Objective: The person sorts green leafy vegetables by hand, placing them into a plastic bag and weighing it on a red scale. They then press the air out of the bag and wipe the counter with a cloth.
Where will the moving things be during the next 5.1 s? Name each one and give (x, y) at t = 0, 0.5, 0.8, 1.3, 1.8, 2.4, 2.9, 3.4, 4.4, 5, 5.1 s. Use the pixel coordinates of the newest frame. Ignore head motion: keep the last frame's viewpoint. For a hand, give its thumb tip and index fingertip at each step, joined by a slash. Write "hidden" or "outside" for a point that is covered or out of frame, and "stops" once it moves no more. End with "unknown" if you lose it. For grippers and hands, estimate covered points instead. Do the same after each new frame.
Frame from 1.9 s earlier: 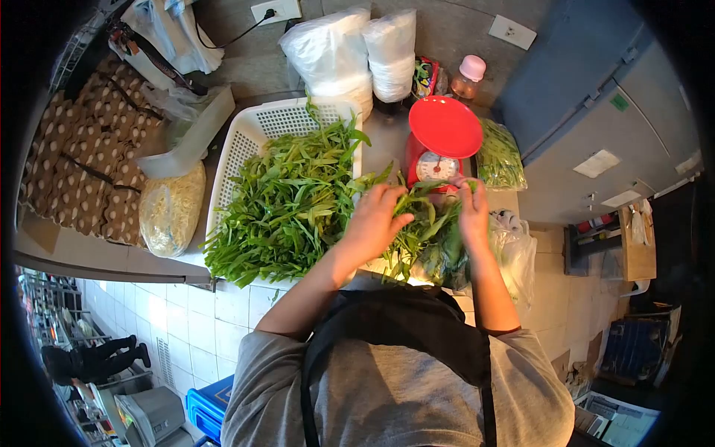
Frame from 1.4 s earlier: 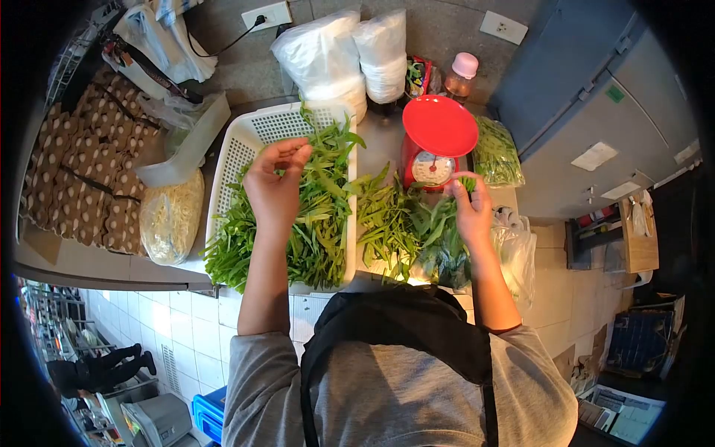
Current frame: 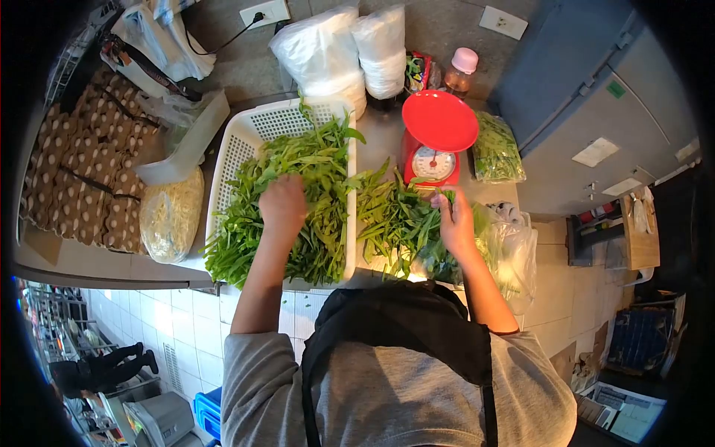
bunch of leafy greens: (449, 229) (450, 227) (449, 226) (464, 226) (457, 221) (454, 217) (446, 213) (462, 211) (458, 220) (440, 210) (448, 209)
leafy green stem: hidden hidden (288, 155) (377, 152) hidden hidden hidden hidden hidden hidden hidden
leafy green stem: hidden hidden hidden hidden hidden (292, 178) (311, 136) (408, 192) hidden hidden hidden
left hand: (298, 187)/(292, 183) (301, 195)/(287, 179) (281, 180)/(274, 172) (329, 183)/(336, 166) (406, 213)/(409, 188) (301, 202)/(296, 199) (308, 169)/(302, 161) (397, 202)/(396, 189) (403, 218)/(398, 209) (395, 232)/(392, 226) (390, 231)/(390, 221)
right hand: (440, 197)/(440, 190) (440, 195)/(440, 190) (440, 195)/(441, 189) (423, 210)/(424, 195) (415, 217)/(413, 204) (485, 179)/(481, 177) (462, 182)/(463, 175) (416, 211)/(412, 196) (404, 221)/(402, 206) (472, 171)/(470, 172) (487, 166)/(485, 170)

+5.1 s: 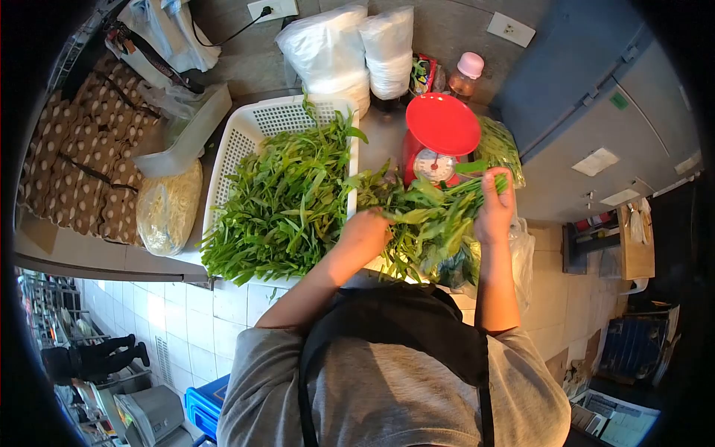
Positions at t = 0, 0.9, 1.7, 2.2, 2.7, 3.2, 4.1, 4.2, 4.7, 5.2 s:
bunch of leafy greens: (449, 212) (458, 220) (465, 217) (439, 230) (438, 226) (447, 228) stops
leafy green stem: hidden (313, 122) (422, 187) hidden hidden hidden hidden hidden hidden hidden
left hand: (390, 232)/(390, 222) (304, 162)/(294, 156) (391, 204)/(391, 199) (396, 224)/(393, 211) (273, 211)/(274, 208) (289, 162)/(286, 159) (350, 178)/(350, 170) (330, 178)/(335, 171) (344, 164)/(345, 151) (330, 191)/(330, 153)
right hand: (489, 172)/(488, 175) (470, 182)/(476, 175) (416, 214)/(411, 197) (436, 194)/(437, 194) (453, 184)/(451, 185) (440, 195)/(441, 185) (470, 188)/(466, 188) (469, 189)/(465, 189) (462, 190)/(459, 190) (461, 190)/(458, 190)

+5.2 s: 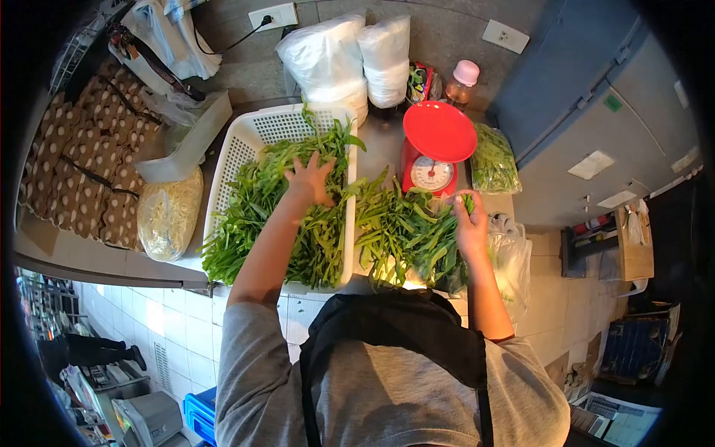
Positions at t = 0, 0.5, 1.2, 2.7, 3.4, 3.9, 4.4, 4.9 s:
bunch of leafy greens: (444, 232) (445, 232) (438, 231) (464, 221) (446, 226) (442, 228) stops
left hand: (329, 198)/(329, 161) (283, 176)/(285, 150) (271, 178)/(254, 180) (375, 202)/(376, 197) (365, 228)/(370, 221) (265, 212)/(260, 209) (253, 212)/(249, 200) (249, 188)/(245, 182)
right hand: (457, 196)/(454, 195) (461, 194)/(458, 192) (458, 191)/(455, 190) (423, 211)/(415, 192) (464, 189)/(463, 188) (460, 189)/(458, 188) stops

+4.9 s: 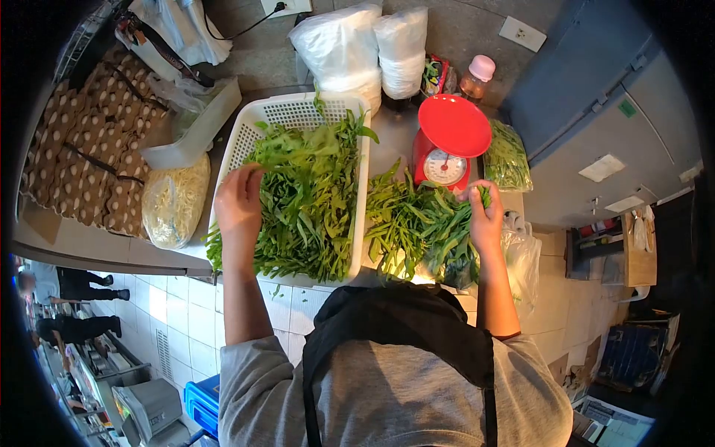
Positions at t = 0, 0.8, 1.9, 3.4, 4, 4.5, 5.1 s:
bunch of leafy greens: (454, 226) (454, 226) (471, 215) (444, 225) (447, 221) (464, 207) (459, 221)
leafy green stem: hidden (328, 186) (428, 185) hidden hidden hidden hidden
leafy green stem: hidden hidden hidden hidden (325, 164) (444, 180) hidden
left hand: (259, 176)/(255, 170) (300, 205)/(293, 197) (407, 205)/(405, 194) (400, 211)/(397, 193) (286, 182)/(282, 179) (399, 203)/(406, 178) (409, 210)/(402, 208)
right hand: (471, 187)/(470, 187) (474, 189)/(471, 189) (424, 209)/(420, 195) (466, 179)/(462, 179) (468, 183)/(472, 178) (423, 217)/(415, 195) (420, 219)/(417, 202)

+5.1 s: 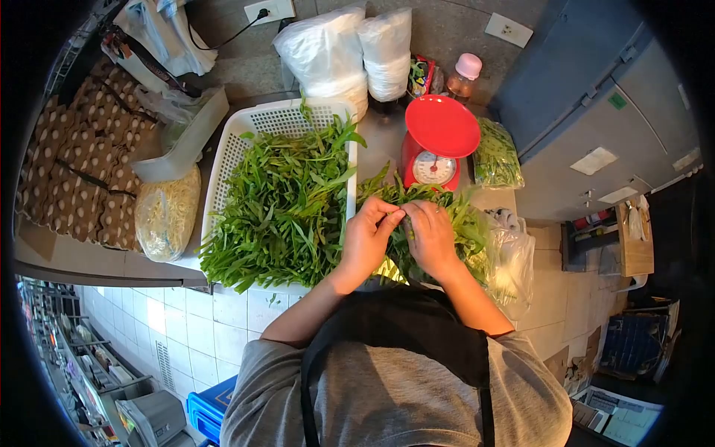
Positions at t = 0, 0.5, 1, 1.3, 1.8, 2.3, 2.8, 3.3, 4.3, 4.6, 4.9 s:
bunch of leafy greens: (449, 223) (445, 228) (436, 227) (444, 224) (425, 231) (432, 230) (434, 228) (455, 221) (441, 228) (446, 228) (463, 222)
leafy green stem: hidden hidden (317, 145) (372, 144) hidden hidden hidden hidden hidden hidden hidden
leafy green stem: hidden hidden hidden hidden hidden hidden hidden hidden (290, 165) (306, 132) (402, 175)
left hand: (398, 214)/(391, 213) (370, 195)/(375, 171) (301, 149)/(302, 146) (344, 149)/(346, 128) (383, 211)/(388, 185) (287, 210)/(278, 204) (243, 167)/(243, 157) (391, 211)/(396, 200) (260, 192)/(258, 187) (277, 176)/(279, 175) (361, 198)/(359, 192)
right hand: (410, 223)/(406, 207) (449, 192)/(450, 189) (440, 201)/(447, 189) (432, 202)/(429, 190) (432, 201)/(437, 194) (447, 197)/(450, 191) (443, 196)/(448, 190) (414, 211)/(410, 196) (460, 188)/(459, 184) (455, 191)/(457, 186) (418, 212)/(415, 197)

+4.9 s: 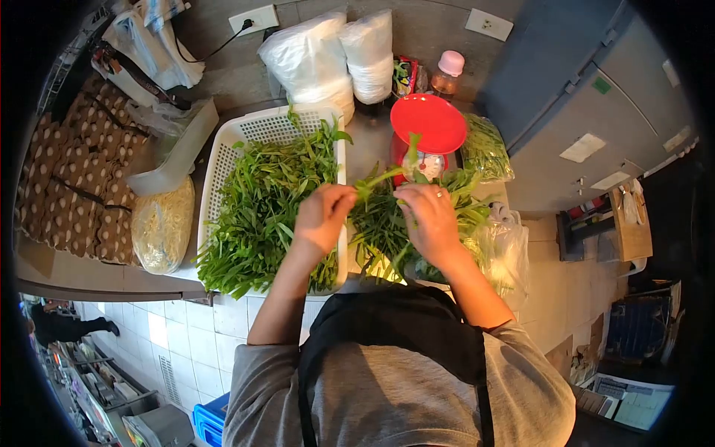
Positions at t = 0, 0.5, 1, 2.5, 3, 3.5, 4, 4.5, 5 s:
bunch of leafy greens: (451, 215) (423, 231) (437, 223) (435, 215) (436, 229) (462, 215) (459, 220) (430, 225) (439, 222)
leafy green stem: hidden hidden hidden (331, 148) (418, 197) hidden hidden hidden hidden
left hand: (350, 198)/(348, 193) (389, 221)/(389, 216) (278, 220)/(272, 219) (293, 191)/(289, 181) (363, 210)/(364, 199) (355, 201)/(365, 190) (374, 177)/(370, 173) (410, 210)/(408, 205) (276, 203)/(275, 195)
right hand: (406, 208)/(402, 193) (418, 200)/(421, 191) (448, 189)/(449, 181) (421, 208)/(412, 187) (408, 200)/(407, 191) (503, 176)/(496, 172) (474, 181)/(475, 175) (446, 183)/(443, 178) (464, 179)/(463, 173)

